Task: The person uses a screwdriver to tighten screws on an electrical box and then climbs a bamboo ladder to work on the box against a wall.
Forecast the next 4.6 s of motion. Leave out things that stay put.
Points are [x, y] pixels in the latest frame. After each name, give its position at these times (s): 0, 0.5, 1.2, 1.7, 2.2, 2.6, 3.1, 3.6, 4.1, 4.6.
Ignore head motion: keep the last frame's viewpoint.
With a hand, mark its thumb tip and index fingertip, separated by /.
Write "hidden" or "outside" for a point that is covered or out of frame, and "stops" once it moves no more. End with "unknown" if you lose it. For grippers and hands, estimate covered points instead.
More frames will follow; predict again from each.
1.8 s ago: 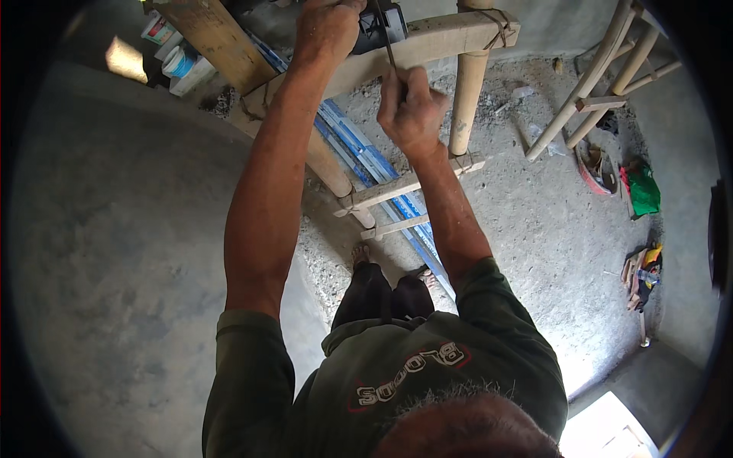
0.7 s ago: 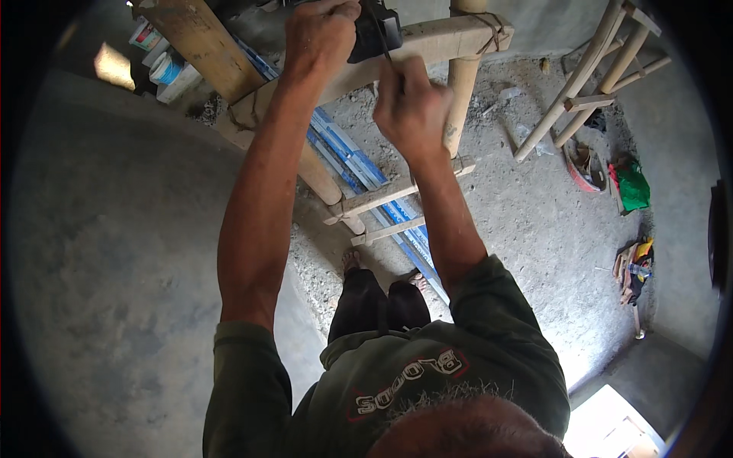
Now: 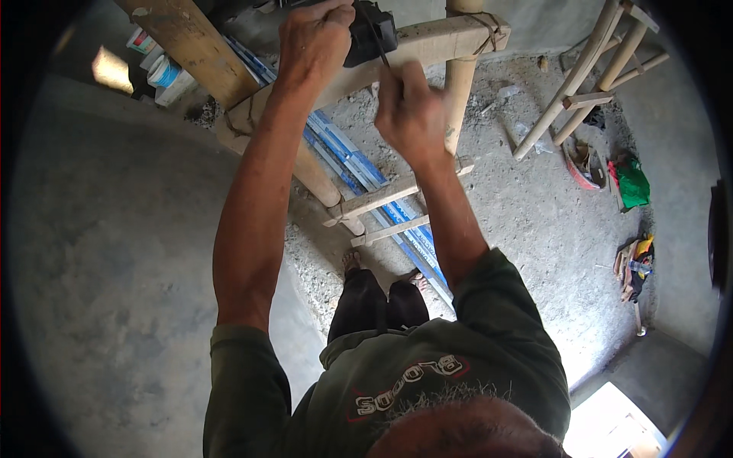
black plastic electrical box: [366, 33] [371, 32] [370, 30] [366, 32] [368, 35] [367, 34] [369, 31] [370, 35] [356, 28] [339, 24]
thin hacksaw blade: [379, 44] [395, 73] [402, 79] [379, 43] [400, 81] [397, 76] [379, 34] [397, 72] [465, 184] [489, 289]
left hand: [339, 6]/[343, 5] [343, 10]/[343, 9] [340, 4]/[341, 3] [335, 8]/[341, 7] [349, 7]/[351, 4] [345, 4]/[348, 1] [348, 4]/[350, 1] outside outside [360, 29]/outside
right hand: [383, 68]/[390, 79] [403, 106]/[411, 118] [410, 114]/[416, 127] [387, 63]/[396, 78] [411, 116]/[420, 127] [409, 110]/[419, 126] [381, 52]/[396, 65] [405, 104]/[416, 115] [462, 205]/[462, 207] [488, 302]/[487, 307]

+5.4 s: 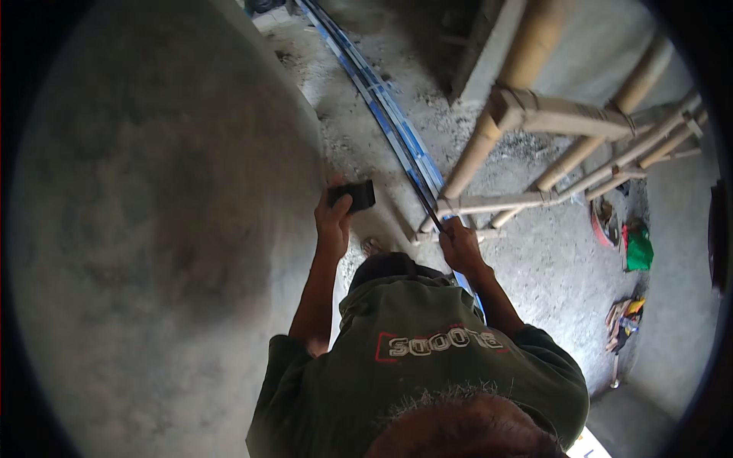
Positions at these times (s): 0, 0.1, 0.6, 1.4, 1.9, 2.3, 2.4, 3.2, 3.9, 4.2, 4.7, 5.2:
black plastic electrical box: [352, 197] [333, 194] [302, 150] outside outside outside outside outside outside outside outside outside
thin hacksaw blade: [431, 213] [411, 174] [373, 91] outside outside outside outside outside outside outside outside outside
left hand: [345, 195]/[343, 176] [328, 192]/[323, 176] [294, 147]/[305, 143] outside outside outside outside outside outside outside outside outside
right hand: [442, 231]/[445, 224] [412, 194]/[416, 188] [379, 97]/[377, 97] [347, 4]/[349, 3] [388, 49]/[391, 54] [391, 32]/[392, 40] [394, 25]/[393, 33] outside outside outside outside [277, 3]/[276, 5]

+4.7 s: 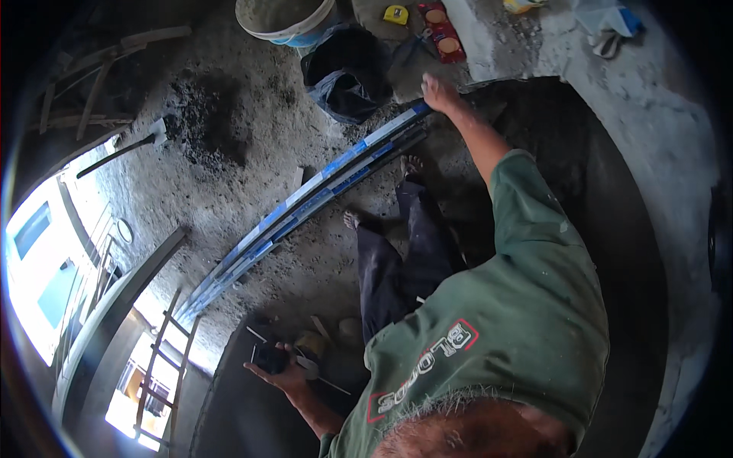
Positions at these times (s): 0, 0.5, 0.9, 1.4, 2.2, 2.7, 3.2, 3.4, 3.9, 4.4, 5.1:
black plastic electrical box: [270, 358] [277, 331] [273, 327] [250, 356] [226, 372] [243, 389] [242, 383] [245, 380] [254, 399] [253, 395] [254, 407]
thin hacksaw blade: [298, 360] [305, 336] [296, 322] [275, 350] [254, 373] [267, 388] [268, 384] [269, 385] [275, 403] [274, 404] [272, 411]
pliers with blue and gray handles: [415, 44] [428, 50] [437, 54] [423, 210] outside outside outside [286, 437] [287, 446] [288, 445] [284, 456]
left hand: [245, 366]/[269, 345] [258, 334]/[264, 315] [243, 336]/[270, 303] [218, 359]/[243, 340] [195, 383]/[207, 362] [214, 396]/[232, 380] [214, 393]/[231, 373] [219, 394]/[230, 366] [226, 412]/[238, 385] [234, 407]/[229, 383] [227, 420]/[233, 395]
right hand: [417, 83]/[421, 78] [418, 60]/[424, 53] [432, 55]/[434, 56] [433, 174]/[424, 174] outside [307, 454]/[300, 443] [310, 429]/[303, 426] [307, 389]/[306, 380] [307, 398]/[287, 381] [307, 395]/[306, 377] [301, 407]/[283, 391]

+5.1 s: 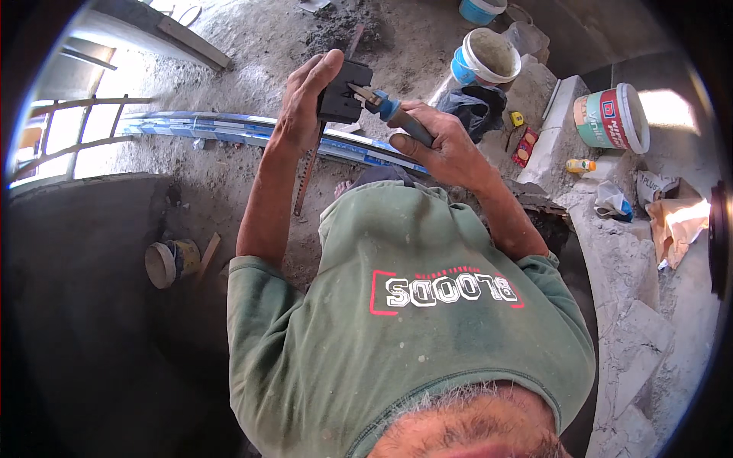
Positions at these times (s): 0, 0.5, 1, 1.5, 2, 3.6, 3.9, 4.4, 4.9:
black plastic electrical box: [344, 92] [346, 98] [329, 81] [337, 86] [359, 83] [363, 92] [367, 99] [366, 88] [354, 85]
thin hacksaw blade: [322, 124] [316, 124] [312, 116] [319, 123] [322, 112] [326, 119] [335, 120] [334, 111] [326, 118]
pliers with blue and gray handles: [391, 111] [392, 120] [402, 116] [397, 108] [407, 108] [408, 116] [409, 123] [408, 116] [421, 120]
left hand: [328, 52]/[349, 66] [342, 60]/[352, 72] [329, 48]/[336, 56] [323, 42]/[355, 61] [359, 45]/[365, 62] [369, 70]/[375, 63] [362, 60]/[385, 77] [380, 68]/[361, 69] [361, 58]/[366, 62]
right hand: [393, 141]/[393, 117] [393, 148]/[397, 131] [403, 144]/[410, 130] [401, 138]/[404, 117] [408, 138]/[410, 119] [416, 142]/[418, 123] [416, 147]/[419, 129] [419, 145]/[424, 127] [426, 149]/[430, 131]

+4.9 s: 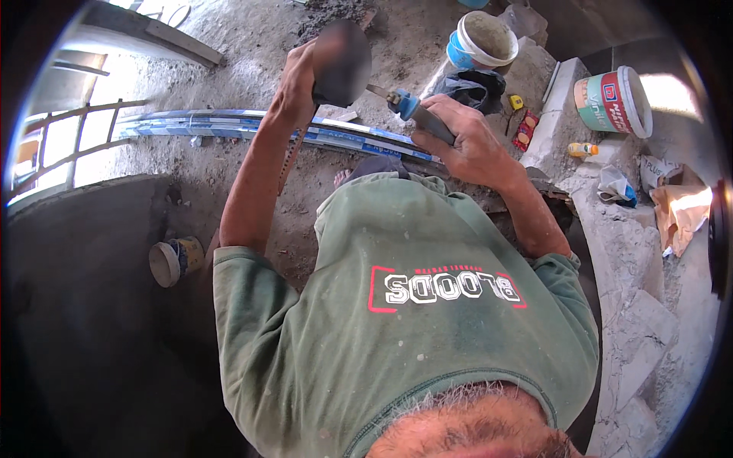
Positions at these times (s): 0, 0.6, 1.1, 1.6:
black plastic electrical box: [338, 76] [359, 83] [368, 85] [352, 78]
thin hacksaw blade: [312, 112] [319, 116] [329, 117] [338, 119]
pliers with blue and gray handles: [409, 108] [407, 109] [412, 110] [425, 92]
left hand: [342, 48]/[350, 51] [357, 45]/[364, 64] [386, 67]/[362, 63] [338, 40]/[356, 59]
right hand: [416, 138]/[420, 118] [415, 138]/[413, 114] [422, 135]/[422, 119] [434, 118]/[436, 110]

